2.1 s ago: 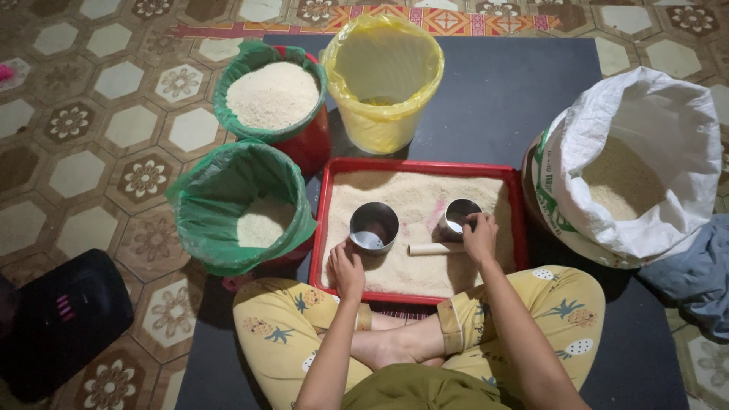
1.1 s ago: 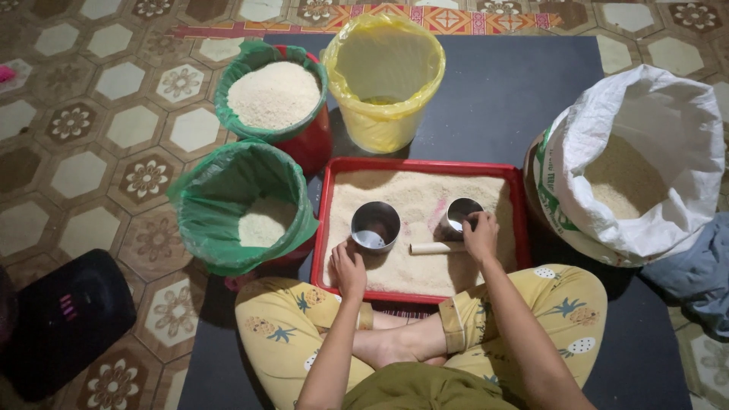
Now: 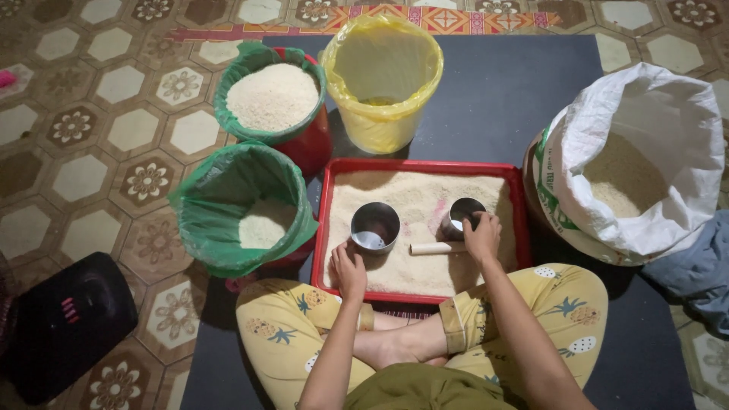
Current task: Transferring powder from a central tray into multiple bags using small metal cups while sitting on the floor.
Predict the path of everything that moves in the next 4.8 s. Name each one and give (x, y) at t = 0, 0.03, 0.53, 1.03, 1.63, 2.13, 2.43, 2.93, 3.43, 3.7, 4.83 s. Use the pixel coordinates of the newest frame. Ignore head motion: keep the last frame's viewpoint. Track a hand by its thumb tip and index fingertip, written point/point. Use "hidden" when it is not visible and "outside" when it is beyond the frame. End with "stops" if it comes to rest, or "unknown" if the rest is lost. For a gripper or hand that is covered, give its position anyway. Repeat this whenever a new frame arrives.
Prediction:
large metal cup: (375, 228) (375, 228) (375, 228) (375, 228) (375, 228) (375, 228) (375, 228) (375, 228) (375, 228) (372, 220) (361, 191)
small metal cup: (462, 219) (462, 219) (462, 219) (458, 216) (458, 214) (457, 214) (457, 214) (459, 211) (466, 207) (466, 205) (479, 190)
left hand: (357, 256)/(350, 244) (357, 256)/(350, 244) (357, 256)/(350, 245) (357, 257)/(350, 245) (356, 257)/(350, 245) (356, 256)/(350, 244) (357, 256)/(349, 244) (360, 243)/(353, 234) (392, 242)/(386, 232) (361, 226)/(348, 228) (388, 206)/(361, 177)
right hand: (463, 221)/(474, 215) (463, 221)/(474, 215) (461, 218)/(475, 212) (457, 215)/(471, 204) (441, 226)/(467, 200) (441, 225)/(472, 201) (441, 225)/(471, 199) (443, 226)/(464, 204) (460, 211)/(475, 213) (475, 202)/(481, 210) (479, 196)/(480, 200)

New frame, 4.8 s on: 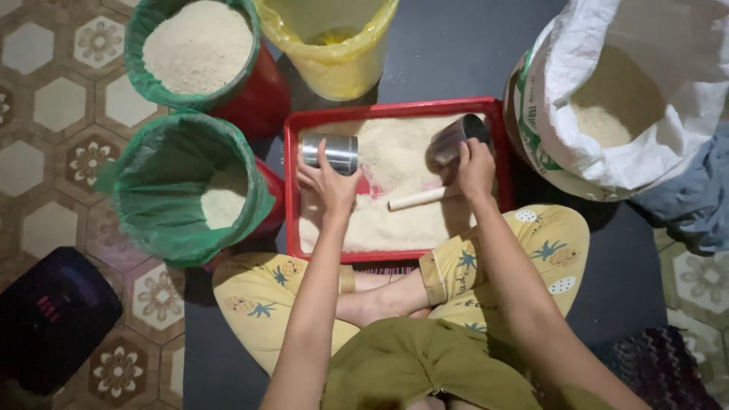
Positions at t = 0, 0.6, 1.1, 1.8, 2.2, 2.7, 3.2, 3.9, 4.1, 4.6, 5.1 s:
large metal cup: (329, 155) (375, 167) (334, 184) (350, 141) (376, 125) (337, 178) (341, 205) (337, 204) stops
small metal cup: (459, 140) (428, 171) (396, 158) (397, 171) (397, 171) (397, 171) (397, 171) (400, 172) (403, 170) (387, 124) (194, 107)
white leveling tube: (423, 198) (423, 198) (423, 198) (419, 196) (419, 193) (410, 179) (401, 149) (420, 198) stops
left hand: (362, 169)/(326, 140) (403, 179)/(364, 154) (318, 187)/(303, 189) (381, 167)/(343, 132) (390, 162)/(402, 134) (366, 197)/(335, 170) (370, 222)/(339, 200) (368, 220)/(332, 200) stops
right hand: (461, 146)/(462, 149) (442, 168)/(440, 172) (407, 190)/(402, 169) (422, 199)/(426, 182) (417, 199)/(420, 187) (417, 190)/(415, 178) (406, 152)/(404, 143) (391, 196)/(404, 144) (392, 182)/(413, 137) (375, 132)/(423, 75) (191, 134)/(160, 140)

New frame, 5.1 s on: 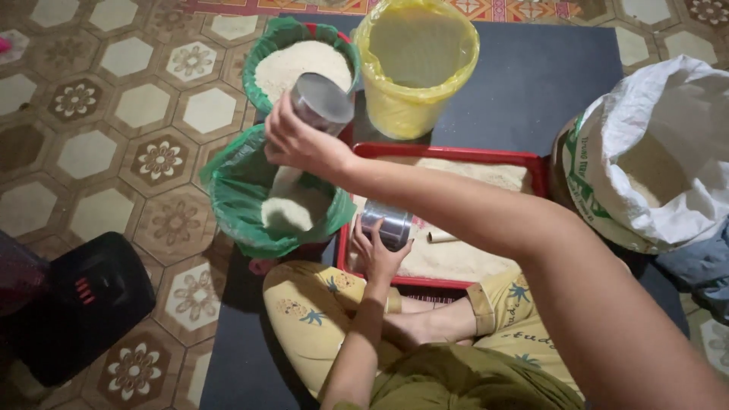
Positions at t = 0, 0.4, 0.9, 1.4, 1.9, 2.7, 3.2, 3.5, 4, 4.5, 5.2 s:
large metal cup: (385, 224) (383, 224) (378, 217) (404, 226) (407, 183) (385, 188) (426, 190) (421, 192) (400, 190) (434, 170) (407, 179)
small metal cup: (316, 108) (395, 124) (448, 192) (450, 255) (487, 190) (468, 177) (475, 204) (470, 200) (450, 201) stops
white leveling tube: (444, 236) (444, 236) (444, 236) (444, 236) (444, 236) (444, 236) (444, 236) (444, 236) (444, 236) (444, 236) (470, 230)
left hand: (413, 243)/(383, 218) (414, 240)/(382, 217) (405, 237)/(373, 210) (422, 256)/(401, 221) (434, 201)/(403, 171) (393, 196)/(356, 187) (454, 208)/(418, 177) (433, 199)/(398, 185) (412, 196)/(370, 180) (452, 197)/(427, 154) (426, 194)/(390, 166)
right hand: (296, 132)/(271, 132) (400, 146)/(401, 116) (449, 210)/(450, 202) (463, 280)/(464, 260) (489, 193)/(494, 202) (465, 195)/(464, 193) (469, 222)/(472, 222) (483, 206)/(479, 208) (453, 216)/(450, 215) (450, 220)/(457, 202) (469, 240)/(473, 229)

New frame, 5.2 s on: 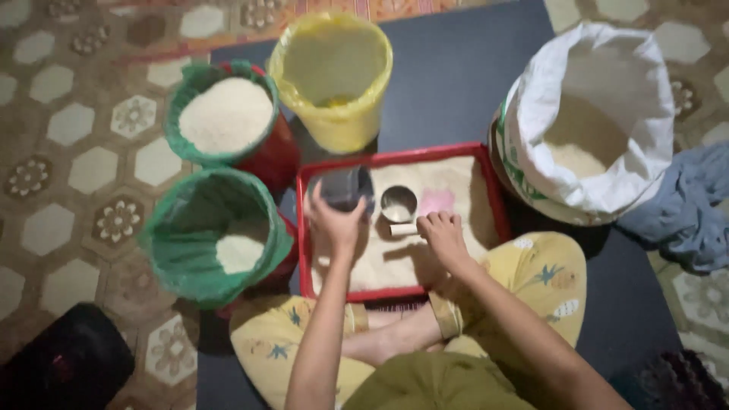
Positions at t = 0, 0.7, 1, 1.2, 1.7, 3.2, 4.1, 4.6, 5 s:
large metal cup: (343, 191) (345, 241) (345, 241) (345, 241) (339, 232) (357, 212) (369, 225) stops
small metal cup: (398, 206) (403, 211) (404, 205) (415, 214) (331, 186) (413, 199) (566, 115) (581, 149) (556, 170)
white leveling tube: (415, 229) (434, 238) (446, 233) stops
left hand: (364, 202)/(322, 183) (415, 221)/(391, 187) (423, 223)/(403, 184) (437, 227)/(408, 191) (352, 236)/(324, 218) (354, 216)/(330, 211) (382, 206)/(362, 200) stops
right hand: (420, 237)/(421, 226) (441, 247)/(433, 233) (433, 233)/(438, 203) (420, 250)/(423, 197) (352, 221)/(317, 160) (408, 201)/(427, 185) (547, 128)/(582, 105) (570, 172)/(572, 147) (538, 168)/(557, 156)

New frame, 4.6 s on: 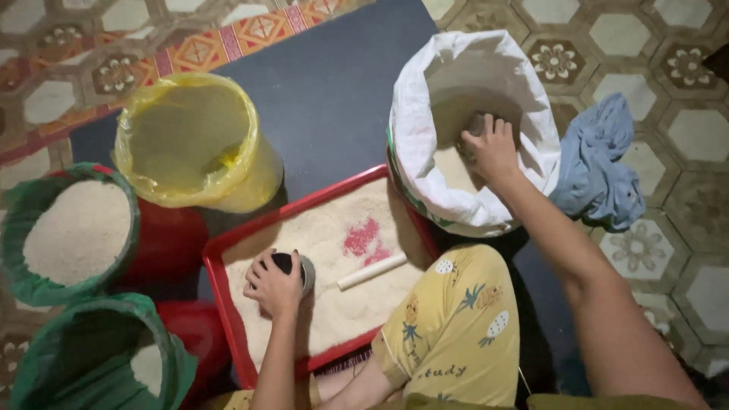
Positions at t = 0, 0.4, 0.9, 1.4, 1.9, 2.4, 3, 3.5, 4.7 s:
small metal cup: (478, 133) (462, 159) (462, 137) (392, 138) (350, 183) (351, 196) (482, 105) (477, 165) (387, 156)
right hand: (475, 159)/(468, 136) (443, 164)/(459, 146) (480, 127)/(484, 131) (420, 138)/(414, 121) (345, 210)/(348, 174) (360, 219)/(334, 216) (489, 135)/(466, 115) (460, 163)/(483, 147) (383, 186)/(401, 139)

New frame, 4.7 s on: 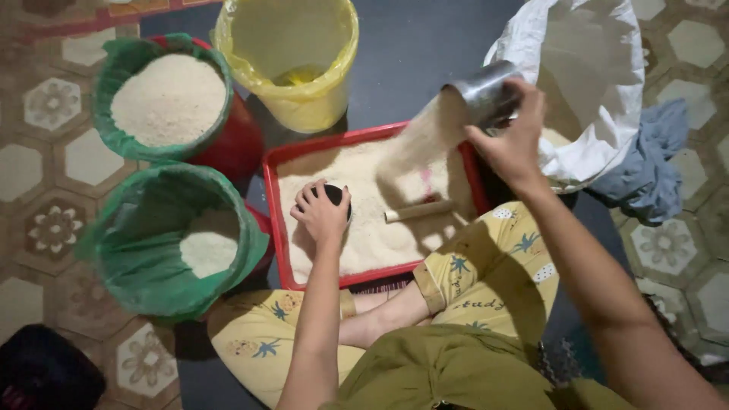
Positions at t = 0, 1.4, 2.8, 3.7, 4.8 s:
large metal cup: (334, 203) (331, 220) (331, 202) (330, 201) (332, 210)
small metal cup: (484, 97) (517, 118) (508, 98) (413, 141) (527, 139)
left hand: (347, 189)/(325, 183) (337, 205)/(316, 196) (344, 187)/(323, 180) (343, 187)/(323, 180) (342, 197)/(324, 189)
right hand: (469, 128)/(506, 80) (519, 140)/(507, 123) (541, 107)/(518, 92) (418, 173)/(404, 156) (514, 152)/(526, 125)

